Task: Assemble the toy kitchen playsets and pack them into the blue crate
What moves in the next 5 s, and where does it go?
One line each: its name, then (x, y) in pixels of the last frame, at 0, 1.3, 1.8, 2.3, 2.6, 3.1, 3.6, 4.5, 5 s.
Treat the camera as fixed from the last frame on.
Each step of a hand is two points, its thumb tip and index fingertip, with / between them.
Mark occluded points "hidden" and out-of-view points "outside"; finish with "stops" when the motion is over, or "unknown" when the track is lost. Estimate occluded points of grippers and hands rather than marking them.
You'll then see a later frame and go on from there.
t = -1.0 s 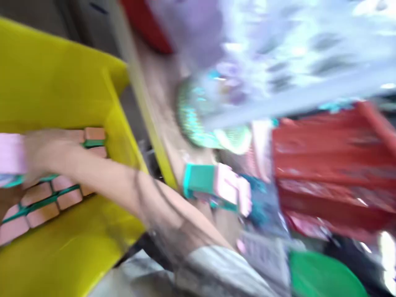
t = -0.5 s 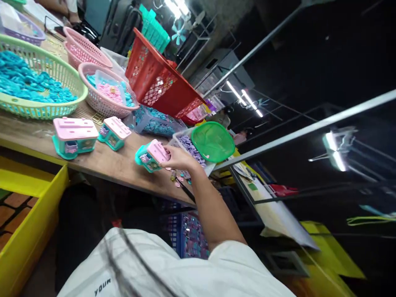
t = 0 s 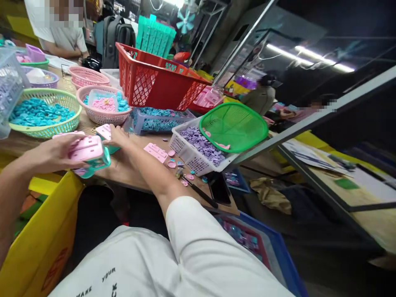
pink and teal toy kitchen playset: (155, 153) (159, 150) (162, 146) stops
pink and teal toy kitchen playset: (107, 137) (146, 137) (146, 140) (147, 132) stops
pink and teal toy kitchen playset: (88, 155) (122, 134) stops
handful of purple plastic door pieces: hidden hidden hidden hidden (213, 119) (217, 122) (201, 121) (166, 159) (166, 149)
left hand: (86, 162)/(85, 139) (158, 134)/(151, 123) (160, 131)/(159, 126) (186, 128)/(185, 129) (204, 118)/(202, 123) (205, 141)/(199, 137) (197, 112)/(203, 119) (177, 156)/(171, 159) (177, 142)/(172, 149)
right hand: (102, 142)/(110, 127) (160, 158)/(163, 145) (181, 132)/(177, 125) unknown

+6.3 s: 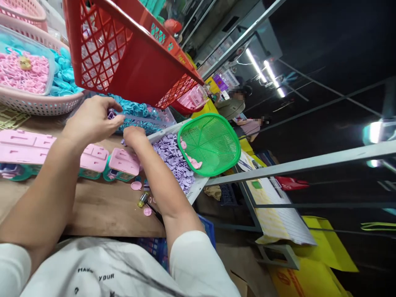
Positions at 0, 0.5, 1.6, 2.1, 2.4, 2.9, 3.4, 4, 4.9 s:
handful of purple plastic door pieces: (113, 114) (118, 113) (137, 125) (133, 127) (131, 137) (128, 153) (87, 205) (85, 173) (95, 140)
left hand: (122, 121)/(121, 118) (123, 115)/(125, 111) (156, 130)/(150, 129) (137, 134)/(136, 131) (134, 146)/(137, 143) (141, 142)/(137, 151) (100, 192)/(99, 191) (103, 178)/(97, 168) (105, 147)/(104, 146)
right hand: (119, 136)/(121, 138) (121, 145)/(119, 139) (154, 144)/(152, 137) (135, 160)/(133, 160) (135, 159)/(132, 159) (135, 163)/(134, 154) (95, 197)/(93, 190) (95, 165)/(87, 157) (105, 146)/(105, 151)

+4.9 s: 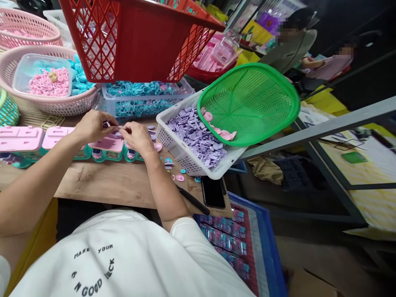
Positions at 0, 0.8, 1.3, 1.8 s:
handful of purple plastic door pieces: (109, 125) (82, 135) (70, 130) (75, 131)
left hand: (118, 130)/(118, 130) (59, 106)/(89, 124) (67, 125)/(77, 130) (74, 134)/(73, 136)
right hand: (119, 130)/(120, 135) (83, 141)/(83, 131) (73, 128)/(72, 128) (78, 133)/(79, 137)

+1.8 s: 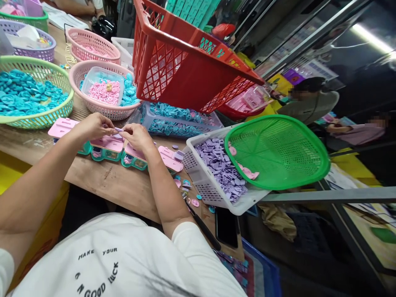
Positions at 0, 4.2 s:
left hand: (118, 133)/(113, 134) (159, 107)/(158, 105)
right hand: (119, 133)/(119, 137) (195, 114)/(197, 107)

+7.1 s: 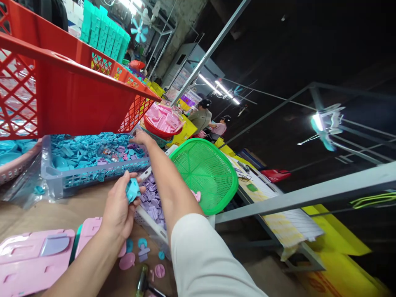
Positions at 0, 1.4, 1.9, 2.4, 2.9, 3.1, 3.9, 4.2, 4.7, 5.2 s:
small blue plastic door piece: hidden hidden hidden hidden outside outside outside (110, 245) (98, 226) (104, 229)
small blue plastic door piece: hidden (99, 205) (99, 205) (98, 249) outside outside stops
small blue plastic door piece: (132, 190) (136, 195) (97, 253) outside outside outside outside outside stops
left hand: (128, 172)/(134, 175) (151, 180)/(143, 181) unknown
right hand: (128, 143)/(131, 137) (127, 145)/(130, 140) (109, 193)/(107, 189) unknown

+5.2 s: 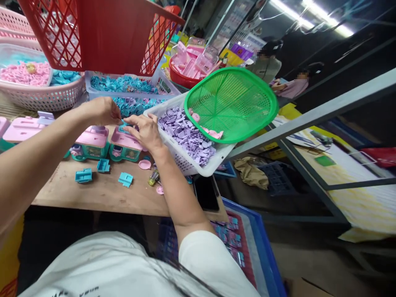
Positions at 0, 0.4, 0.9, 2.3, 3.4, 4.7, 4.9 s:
small blue plastic door piece: (126, 179) (126, 179) (121, 177) (77, 125) (68, 131) hidden hidden
small blue plastic door piece: (103, 166) (103, 166) (103, 166) (103, 166) (100, 167) (26, 128) (18, 129)
left hand: (120, 123)/(115, 124) (115, 112)/(113, 108) (117, 134)/(119, 139) (83, 127)/(80, 125) (83, 167)/(92, 155) (19, 122)/(14, 124) (9, 113)/(7, 106)
right hand: (121, 126)/(120, 122) (125, 132)/(123, 126) (122, 174)/(118, 166) (85, 128)/(85, 125) (98, 173)/(100, 176) (20, 122)/(29, 128) (17, 130)/(23, 122)

